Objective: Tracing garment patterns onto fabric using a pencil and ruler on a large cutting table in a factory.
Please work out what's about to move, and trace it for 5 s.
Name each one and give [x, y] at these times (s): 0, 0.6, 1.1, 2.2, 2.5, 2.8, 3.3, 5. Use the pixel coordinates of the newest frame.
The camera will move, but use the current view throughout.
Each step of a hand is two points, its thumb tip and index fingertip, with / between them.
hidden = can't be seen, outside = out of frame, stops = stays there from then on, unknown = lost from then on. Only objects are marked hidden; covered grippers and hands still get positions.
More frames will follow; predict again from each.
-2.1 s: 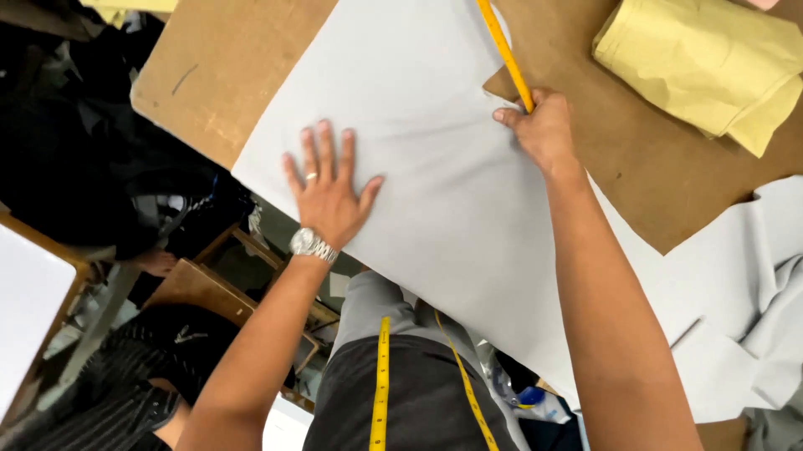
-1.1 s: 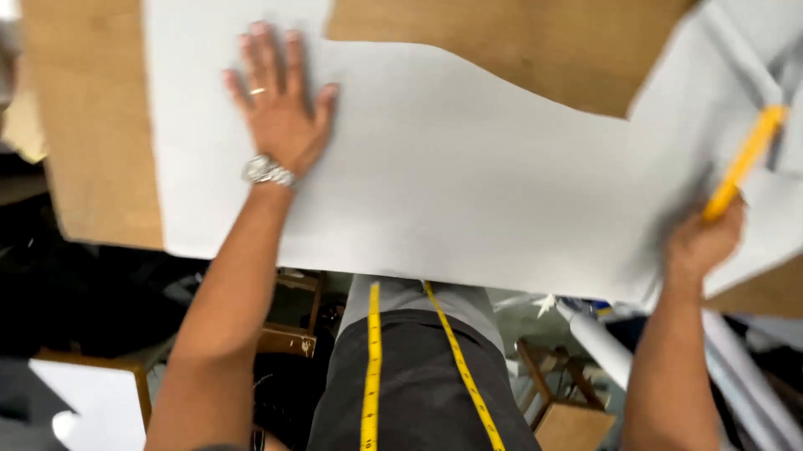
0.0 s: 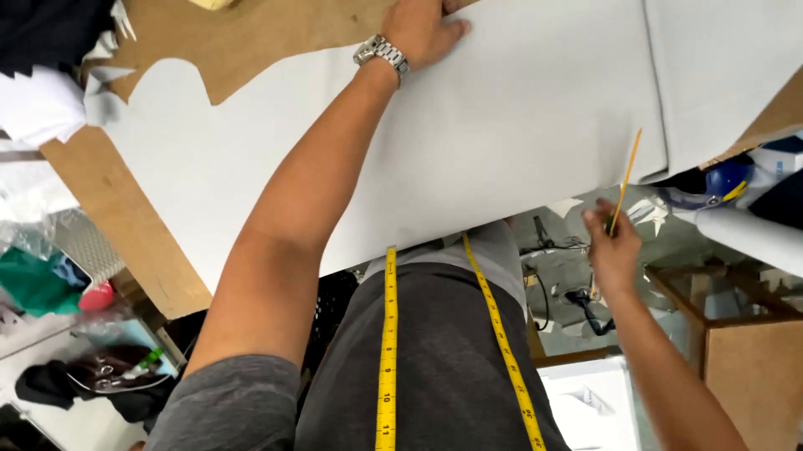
yellow ruler with green pencil: [620, 204] [634, 188] [646, 192] [621, 6] [619, 35] [632, 65] [605, 183] hidden
large light grey fabric piece: [458, 125] [448, 138] [446, 132] [414, 138] [404, 133] [395, 142] [410, 151] [385, 154]
left hand: [462, 25]/[446, 20] [469, 24]/[462, 19] [465, 23]/[462, 18] [297, 127]/[253, 106] [279, 141]/[239, 125] [264, 142]/[227, 127] [440, 47]/[454, 36] [233, 145]/[192, 129]
right hand: [589, 210]/[599, 202] [597, 182]/[592, 191] [609, 189]/[600, 198] [637, 31]/outside [636, 59]/outside [652, 75]/[636, 25] [571, 188]/[570, 207] unknown

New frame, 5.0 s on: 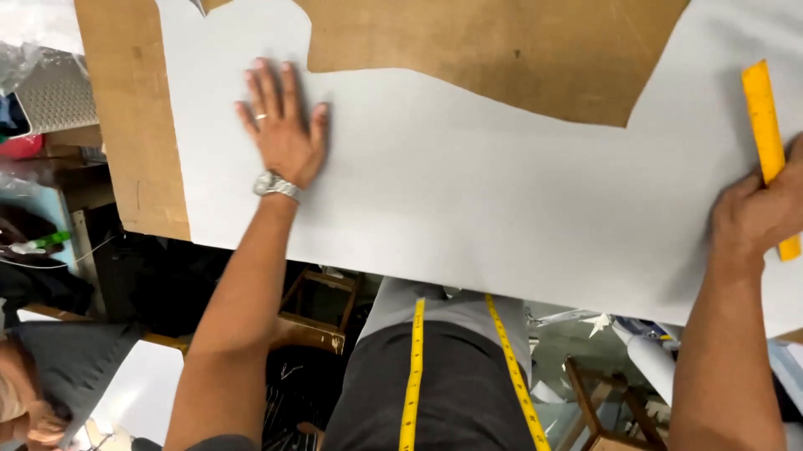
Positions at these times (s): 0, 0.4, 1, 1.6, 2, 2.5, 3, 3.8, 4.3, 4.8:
yellow ruler with green pencil: hidden [791, 151] [745, 246] [679, 244] [712, 226] [715, 231] [710, 241] [779, 190] outside outside
large light grey fabric piece: [470, 194] [473, 173] [454, 181] [446, 178] [459, 181] [449, 182] [466, 185] [500, 184] [492, 183] [502, 145]
left hand: [326, 105]/[290, 64] [291, 83]/[251, 45] [237, 45]/[205, 14] [213, 66]/[179, 38] [246, 62]/[208, 20] [230, 7]/outside [266, 96]/[234, 54] [323, 122]/[290, 84] [278, 12]/outside [282, 50]/[244, 8]

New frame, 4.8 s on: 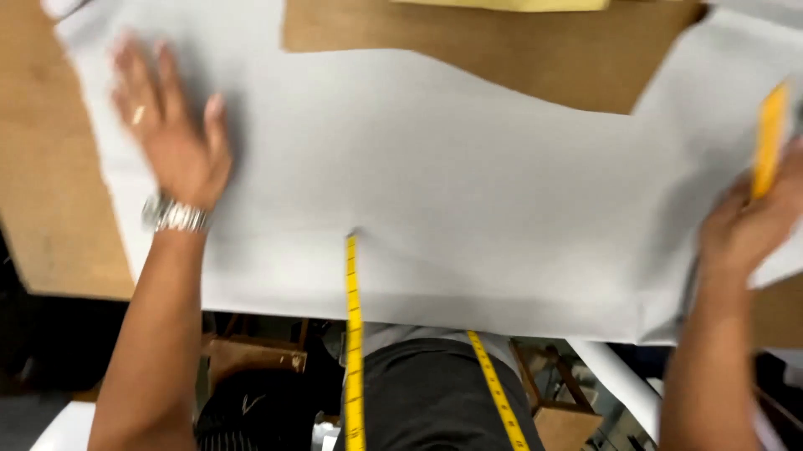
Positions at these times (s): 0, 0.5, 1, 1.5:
yellow ruler with green pencil: [763, 175] [722, 278] [682, 302] [566, 311]
large light grey fabric piece: [470, 207] [475, 214] [481, 222] [481, 222]
left hand: [215, 94]/[160, 42] [214, 147]/[159, 109] [246, 150]/[206, 110] [430, 47]/outside
right hand: [754, 180]/outside [715, 278]/[752, 264] [678, 306]/[704, 282] [564, 324]/[568, 305]

